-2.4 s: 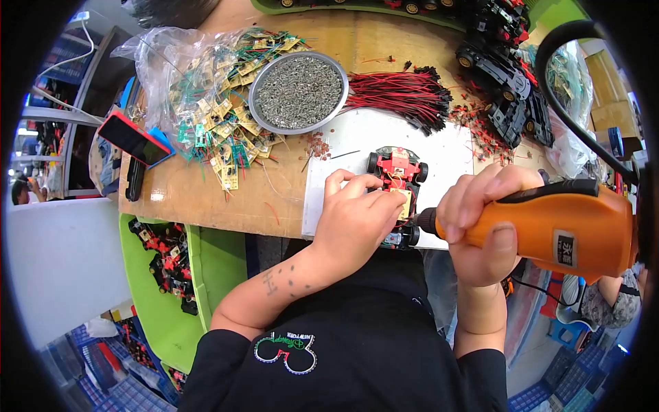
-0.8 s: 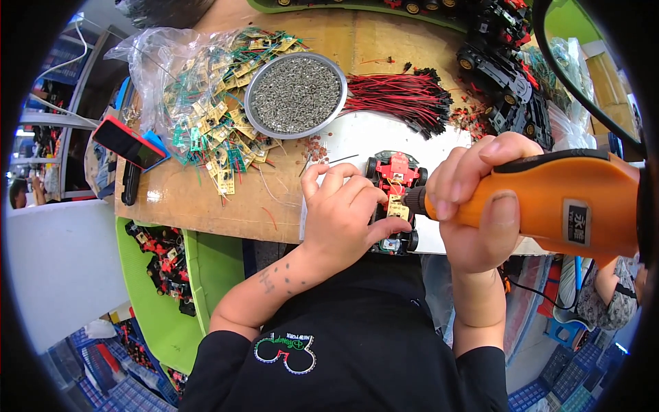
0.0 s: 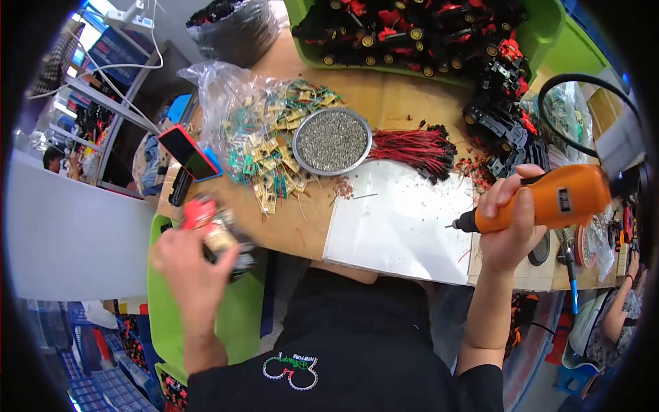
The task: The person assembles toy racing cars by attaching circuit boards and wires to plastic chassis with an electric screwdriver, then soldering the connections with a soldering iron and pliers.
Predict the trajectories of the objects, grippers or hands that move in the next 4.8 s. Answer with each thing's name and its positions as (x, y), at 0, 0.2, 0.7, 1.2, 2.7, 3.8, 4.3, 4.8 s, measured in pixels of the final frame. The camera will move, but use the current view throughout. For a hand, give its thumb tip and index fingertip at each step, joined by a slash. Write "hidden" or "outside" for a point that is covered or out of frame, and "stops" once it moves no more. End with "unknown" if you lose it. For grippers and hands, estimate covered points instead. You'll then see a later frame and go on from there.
orange electric screwdriver: (537, 202) (547, 193) (547, 178) (552, 162) (553, 146) stops
red and black toy car chassis: hidden hidden (383, 40) (375, 59) (391, 218) (406, 211) (402, 224) (407, 214)
red and black connector wire: hidden hidden hidden hidden (433, 203) (402, 210) (400, 192) (411, 214)
left hand: (239, 253)/(212, 237) (220, 223)/(199, 208) (392, 54)/(393, 30) (371, 75)/(384, 58) (379, 216)/(372, 207) (394, 225)/(395, 203) (384, 189)/(377, 163) (410, 216)/(412, 226)
right hand: (527, 193)/(521, 162) (526, 177)/(529, 159) (511, 185)/(538, 160) (516, 172)/(540, 150) (454, 221)/(452, 212) (404, 219)/(411, 209) (427, 228)/(429, 226) (418, 222)/(419, 212)

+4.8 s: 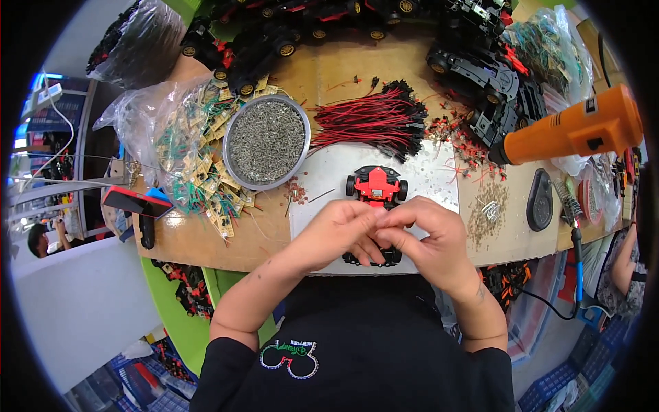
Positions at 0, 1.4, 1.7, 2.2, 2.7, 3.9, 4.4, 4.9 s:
red and black connector wire: (379, 214) (382, 189) (380, 196) (372, 218) (376, 218) hidden hidden hidden
short red wire with capacitor: hidden (451, 168) (456, 171) (431, 224) (400, 250) (381, 242) (387, 248) (383, 243)
left hand: (380, 215)/(386, 222) (383, 196)/(378, 195) (374, 191)/(369, 188) (375, 230)/(369, 217) (371, 222)/(367, 212) (311, 203)/(309, 191) (369, 264)/(372, 243) (370, 264)/(373, 240)
right hand: (387, 228)/(386, 216) (457, 179)/(463, 171) (466, 181)/(468, 175) (425, 224)/(427, 216) (392, 249)/(396, 244) (378, 256)/(383, 237) (392, 255)/(395, 244) (391, 253)/(388, 238)

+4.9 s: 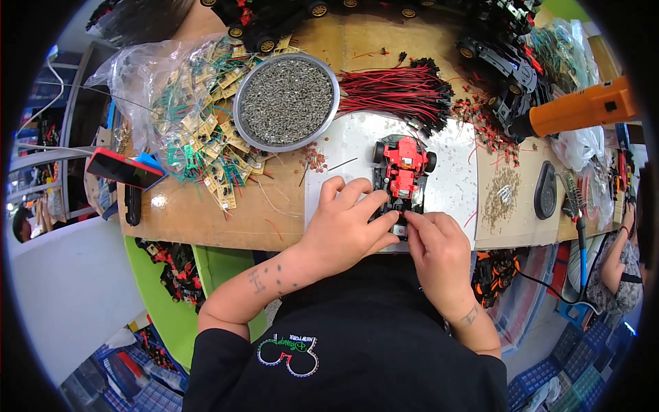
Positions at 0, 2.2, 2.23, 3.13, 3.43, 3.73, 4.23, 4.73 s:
orange electric screwdriver: (577, 109) (543, 154) (541, 162) (537, 233) (535, 234) (534, 227) (520, 233) (531, 243)
left hand: (389, 241)/(394, 215) (376, 191)/(375, 186) (382, 198)/(381, 193) (394, 212)/(395, 205) (394, 211)/(394, 202) (390, 224)/(395, 216) (388, 231)/(397, 224) (391, 224)/(389, 217)
right hand: (412, 230)/(411, 214) (521, 149)/(495, 78) (530, 168)/(491, 87) (515, 262)/(486, 166) (515, 261)/(490, 170) (510, 239)/(491, 170) (476, 248)/(470, 186) (520, 272)/(491, 188)

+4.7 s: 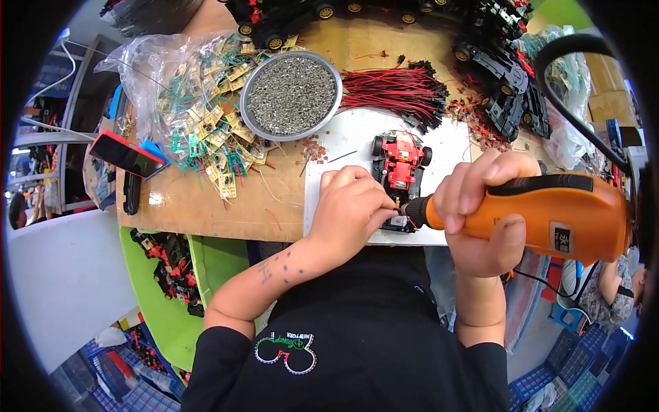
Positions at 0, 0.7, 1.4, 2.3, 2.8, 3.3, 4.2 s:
orange electric screwdriver: (527, 214) (524, 209) (525, 200) (532, 209) (533, 208) (533, 206) (515, 205)
left hand: (390, 215)/(388, 207) (394, 226)/(395, 200) (395, 227)/(395, 200) (391, 211)/(399, 194) (392, 211)/(402, 193) (390, 212)/(406, 188) (398, 227)/(399, 180)
right hand: (521, 226)/(486, 161) (496, 222)/(478, 168) (506, 213)/(486, 157) (525, 227)/(496, 157) unknown

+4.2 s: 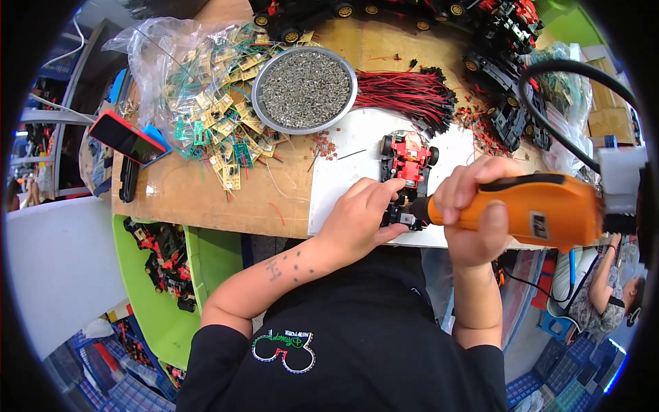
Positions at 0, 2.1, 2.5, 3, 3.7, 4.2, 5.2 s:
orange electric screwdriver: (515, 210) (518, 220) (537, 205) (550, 80) stops
red and black toy car chassis: (407, 180) (405, 179) (404, 176) (410, 174) (426, 176) (426, 176) (406, 169)
blue-handled soldering iron: (573, 263) (573, 263) (573, 263) (573, 263) (581, 266) (552, 257) (490, 235)
left hand: (401, 228)/(405, 182) (403, 229)/(402, 199) (405, 224)/(402, 194) (421, 161)/(411, 151) (428, 166)/(435, 157) (398, 189)/(396, 183) (388, 200)/(384, 195)
right hand: (494, 208)/(477, 170) (502, 215)/(489, 174) (546, 209)/(526, 150) (535, 228)/(537, 210) (530, 259)/(538, 257) (497, 252)/(507, 247) (449, 243)/(458, 227)

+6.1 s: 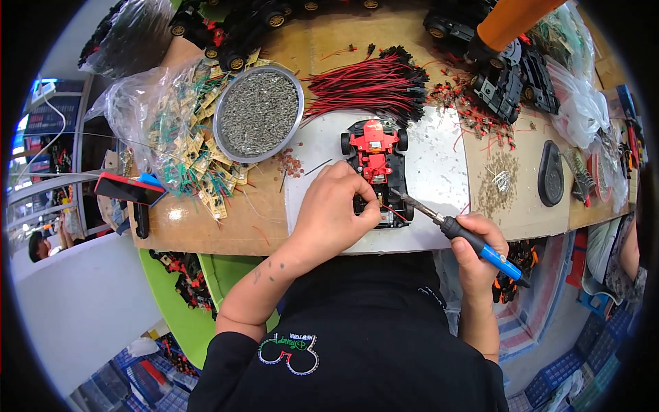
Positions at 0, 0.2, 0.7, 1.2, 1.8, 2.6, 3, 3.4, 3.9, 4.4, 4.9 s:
blue-handled soldering iron: (468, 239) (468, 234) (455, 243) (425, 250) (416, 252) (395, 266) (385, 262) (379, 263) (338, 266) (360, 235) (420, 220)
green and tan circuit board: hidden hidden hidden (227, 186) (225, 200) (222, 205) (216, 205) (224, 205) (251, 214) (355, 219) (388, 220)
left hand: (370, 206)/(365, 203) (370, 206)/(366, 201) (380, 199)/(373, 195) (247, 198)/(239, 201) (242, 191)/(221, 189) (232, 210)/(214, 205) (223, 216)/(216, 212) (215, 215)/(213, 214) (255, 226)/(246, 224) (335, 216)/(334, 188) (364, 215)/(363, 205)
right hand: (446, 242)/(457, 219) (453, 246)/(460, 213) (462, 242)/(468, 209) (453, 237)/(459, 200) (450, 236)/(456, 202) (438, 246)/(446, 210) (433, 245)/(441, 206) (436, 251)/(434, 208) (371, 245)/(370, 215) (371, 213)/(378, 182) (405, 226)/(409, 186)

